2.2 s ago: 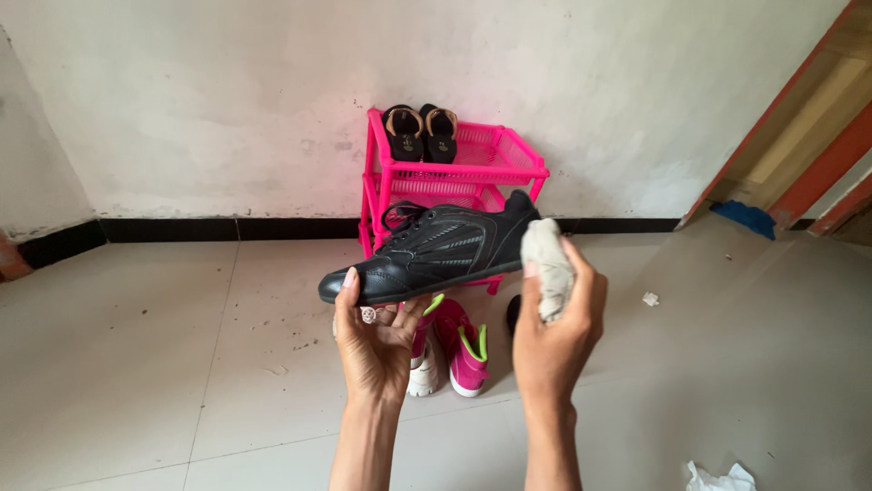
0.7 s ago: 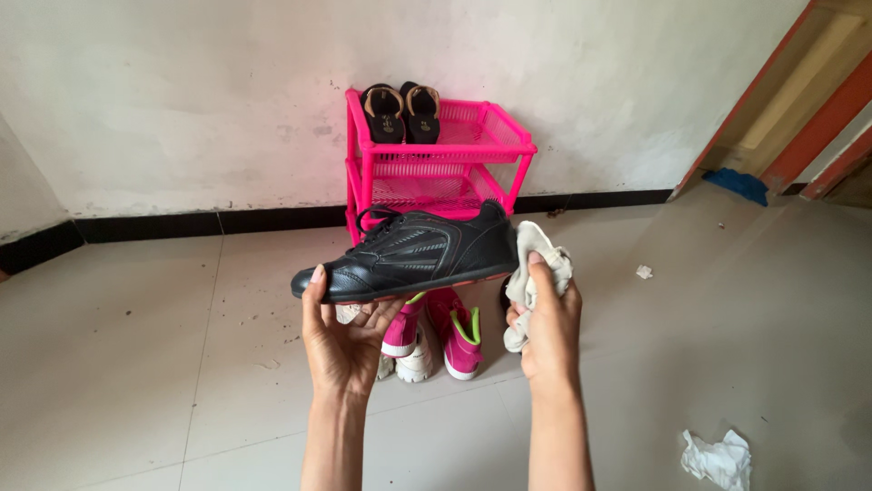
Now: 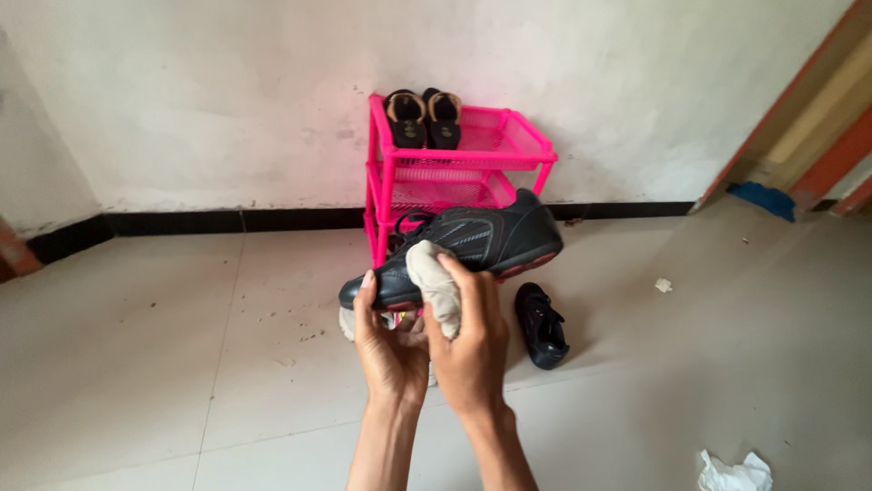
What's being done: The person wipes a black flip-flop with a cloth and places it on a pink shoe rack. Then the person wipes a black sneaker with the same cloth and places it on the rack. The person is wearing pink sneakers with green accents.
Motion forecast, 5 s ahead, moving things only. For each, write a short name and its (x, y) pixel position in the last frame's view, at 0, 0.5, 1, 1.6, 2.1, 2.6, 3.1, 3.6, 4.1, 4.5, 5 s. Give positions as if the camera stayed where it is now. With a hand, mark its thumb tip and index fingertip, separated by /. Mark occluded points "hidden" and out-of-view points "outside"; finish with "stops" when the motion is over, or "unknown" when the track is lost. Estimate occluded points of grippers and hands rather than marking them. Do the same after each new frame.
black lace-up sneaker: (459, 245) (430, 242) (415, 262) (425, 267) (436, 261) (425, 250) (430, 253) (455, 260) (480, 238) (480, 236) (414, 261)
off-white cloth: (435, 284) (426, 282) (445, 273) (460, 274) (502, 263) (473, 266) (486, 268) (512, 276) (538, 243) (552, 246) (567, 278)
left hand: (365, 282)/(380, 271) (374, 283)/(362, 273) (399, 286)/(361, 261) (417, 293)/(368, 259) (401, 286)/(364, 263) (354, 280)/(354, 268) (385, 285)/(366, 264) (492, 318)/(430, 263) (526, 334)/(487, 251) (419, 256)/(461, 244) (383, 280)/(408, 260)
right hand: (430, 299)/(445, 259) (425, 297)/(433, 257) (455, 294)/(448, 249) (456, 284)/(462, 247) (497, 272)/(515, 237) (473, 280)/(488, 238) (477, 275)/(499, 238) (503, 280)/(504, 254) (478, 307)/(506, 262) (512, 321)/(532, 270) (537, 306)/(578, 233)

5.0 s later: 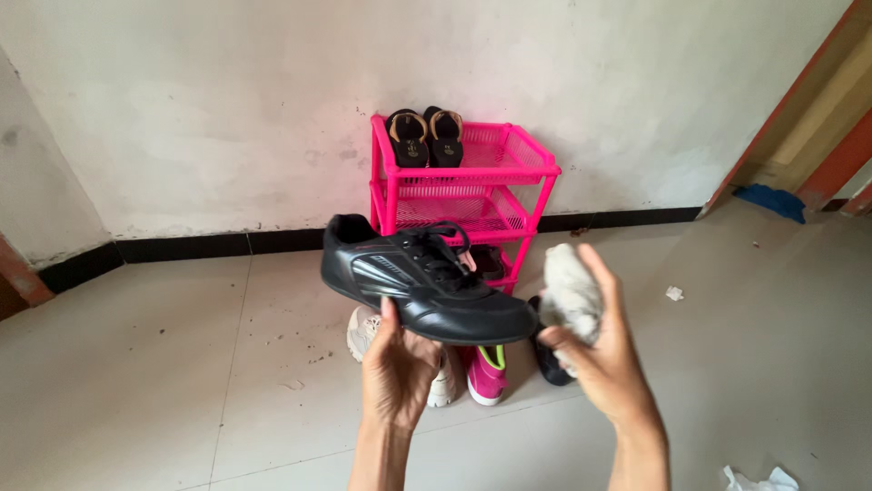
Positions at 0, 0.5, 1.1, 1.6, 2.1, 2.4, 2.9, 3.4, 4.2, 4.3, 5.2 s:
black lace-up sneaker: (416, 282) (396, 280) (419, 275) (419, 276) (410, 277) (395, 278) (378, 277) (379, 273) (365, 278) (367, 277) (378, 275)
off-white cloth: (570, 296) (515, 304) (517, 304) (522, 301) (506, 301) (545, 299) (496, 309) (457, 321) (486, 305) (515, 302) (459, 316)
left hand: (385, 303)/(410, 282) (382, 306)/(391, 278) (437, 308)/(410, 266) (438, 311)/(404, 270) (423, 307)/(397, 273) (401, 300)/(383, 276) (391, 298)/(375, 282) (399, 298)/(378, 284) (378, 297)/(358, 276) (381, 297)/(358, 280) (411, 296)/(356, 277)
right hand: (540, 326)/(578, 250) (503, 313)/(523, 280) (508, 318)/(515, 287) (518, 317)/(519, 287) (505, 320)/(507, 283) (543, 311)/(543, 280) (494, 334)/(492, 300) (454, 354)/(446, 318) (475, 329)/(481, 296) (502, 316)/(505, 287) (453, 348)/(454, 307)

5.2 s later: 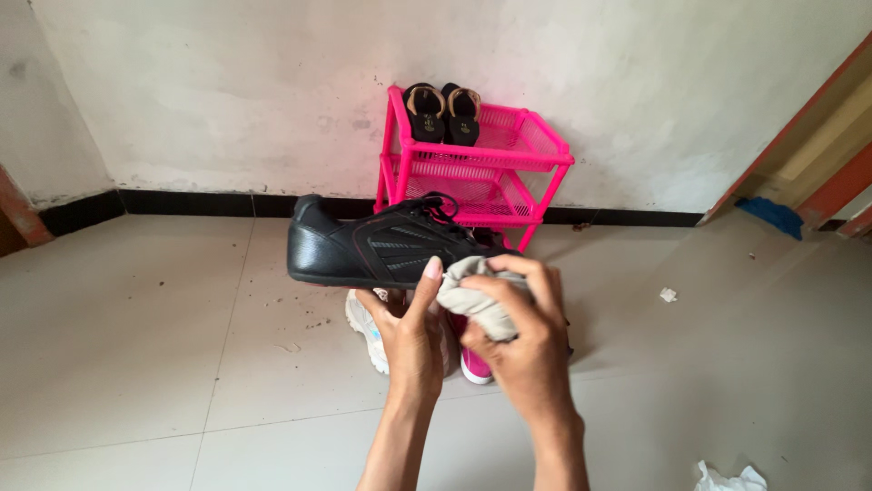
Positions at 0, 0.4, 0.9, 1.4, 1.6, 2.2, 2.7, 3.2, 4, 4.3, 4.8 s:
black lace-up sneaker: (398, 247) (407, 249) (436, 265) (428, 265) (435, 255) (456, 273) (460, 277) (451, 278) (444, 261) (423, 269) (441, 268)
off-white cloth: (480, 293) (498, 283) (500, 278) (522, 275) (476, 281) (505, 282) (508, 282) (489, 282) (462, 296) (471, 290) (482, 284)
left hand: (432, 270)/(374, 247) (374, 265)/(381, 240) (417, 285)/(400, 257) (404, 284)/(372, 252) (424, 277)/(412, 260) (423, 289)/(433, 262) (434, 287)/(431, 261) (429, 291)/(427, 270) (414, 284)/(416, 270) (362, 283)/(391, 268) (393, 281)/(412, 270)
right hand: (470, 324)/(475, 283) (490, 296)/(511, 252) (490, 281)/(514, 256) (509, 276)/(531, 267) (459, 290)/(480, 269) (491, 289)/(506, 253) (493, 285)/(506, 262) (477, 289)/(489, 258) (451, 312)/(455, 273) (464, 305)/(475, 268) (472, 292)/(494, 260)

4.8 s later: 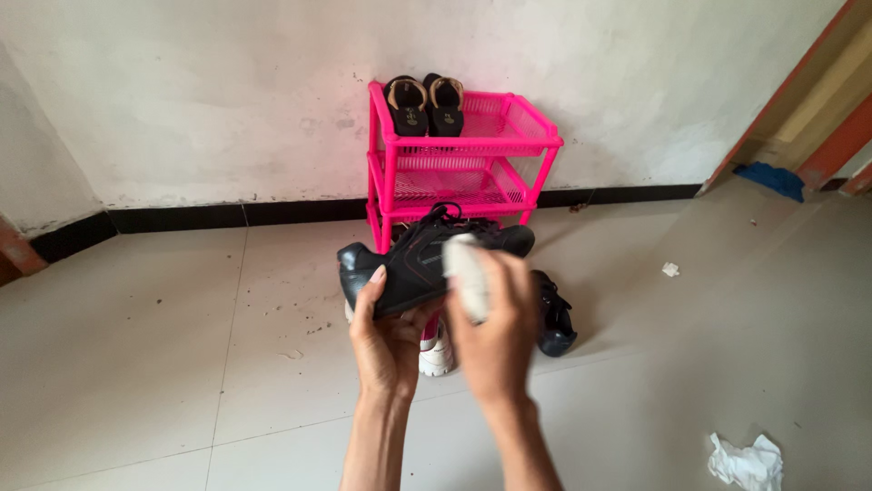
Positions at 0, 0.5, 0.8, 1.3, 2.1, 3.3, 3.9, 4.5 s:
off-white cloth: (466, 274) (512, 264) (470, 276) (469, 276) (488, 273) (472, 290) (463, 291) (435, 292)
left hand: (376, 279)/(397, 265) (369, 273)/(399, 271) (363, 274)/(394, 264) (355, 279)/(394, 271) (386, 276)/(401, 254) (410, 277)/(411, 256) (398, 274)/(401, 257) (360, 266)/(380, 250)
right hand: (456, 284)/(475, 250) (502, 269)/(520, 242) (460, 289)/(478, 253) (461, 292)/(475, 256) (474, 280)/(490, 246) (464, 306)/(465, 265) (457, 310)/(450, 261) (427, 314)/(423, 267)

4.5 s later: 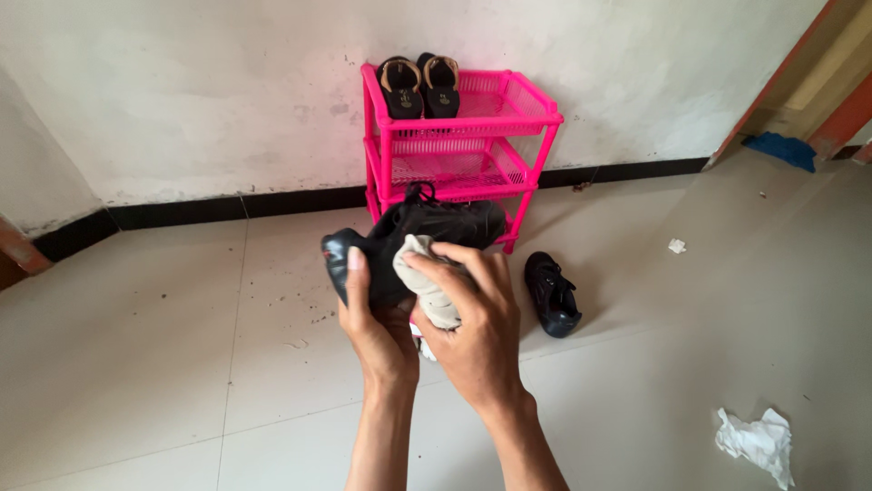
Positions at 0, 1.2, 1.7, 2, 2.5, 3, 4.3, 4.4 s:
off-white cloth: (428, 281) (495, 258) (403, 299) (475, 268) (424, 282) (419, 282) (459, 268) (456, 279)
left hand: (351, 258)/(373, 241) (326, 262)/(381, 247) (331, 267)/(371, 256) (342, 262)/(389, 247) (374, 261)/(382, 247) (373, 259)/(380, 251) (398, 257)/(378, 247) (411, 257)/(373, 236)
right hand: (421, 304)/(413, 256) (489, 280)/(490, 235) (405, 327)/(390, 281) (464, 287)/(465, 246) (422, 304)/(416, 258) (412, 304)/(410, 259) (440, 279)/(449, 240) (445, 276)/(450, 234)

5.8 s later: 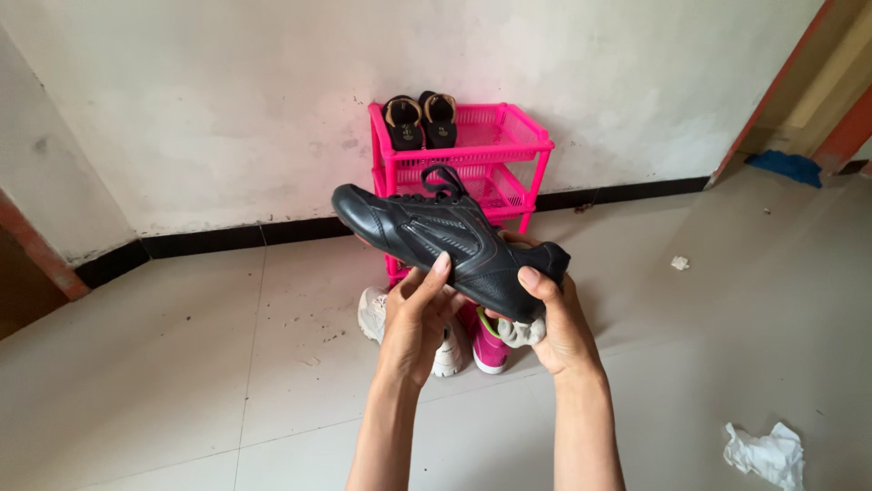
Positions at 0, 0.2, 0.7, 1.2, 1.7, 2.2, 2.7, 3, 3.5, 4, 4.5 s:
black lace-up sneaker: (447, 244) (432, 239) (394, 236) (390, 233) (374, 235) (376, 237) (373, 238) (389, 236) (376, 238) (409, 246) (395, 256)
off-white cloth: (522, 329) (519, 315) (490, 249) (517, 279) (440, 268) (503, 264) (475, 248) (525, 270) (458, 259) (494, 259) (429, 263)
left hand: (440, 259)/(456, 250) (429, 260)/(439, 246) (418, 260)/(387, 231) (405, 253)/(395, 230) (405, 259)/(381, 232) (406, 258)/(377, 233) (405, 261)/(383, 236) (410, 259)/(396, 233) (415, 263)/(398, 239) (357, 266)/(401, 234) (353, 274)/(383, 253)
right hand: (525, 272)/(509, 239) (515, 256)/(515, 228) (484, 264)/(512, 212) (532, 251)/(521, 225) (433, 278)/(445, 239) (511, 254)/(514, 225) (477, 256)/(490, 220) (546, 241)/(522, 233) (444, 270)/(459, 231) (489, 261)/(504, 227) (420, 278)/(429, 240)

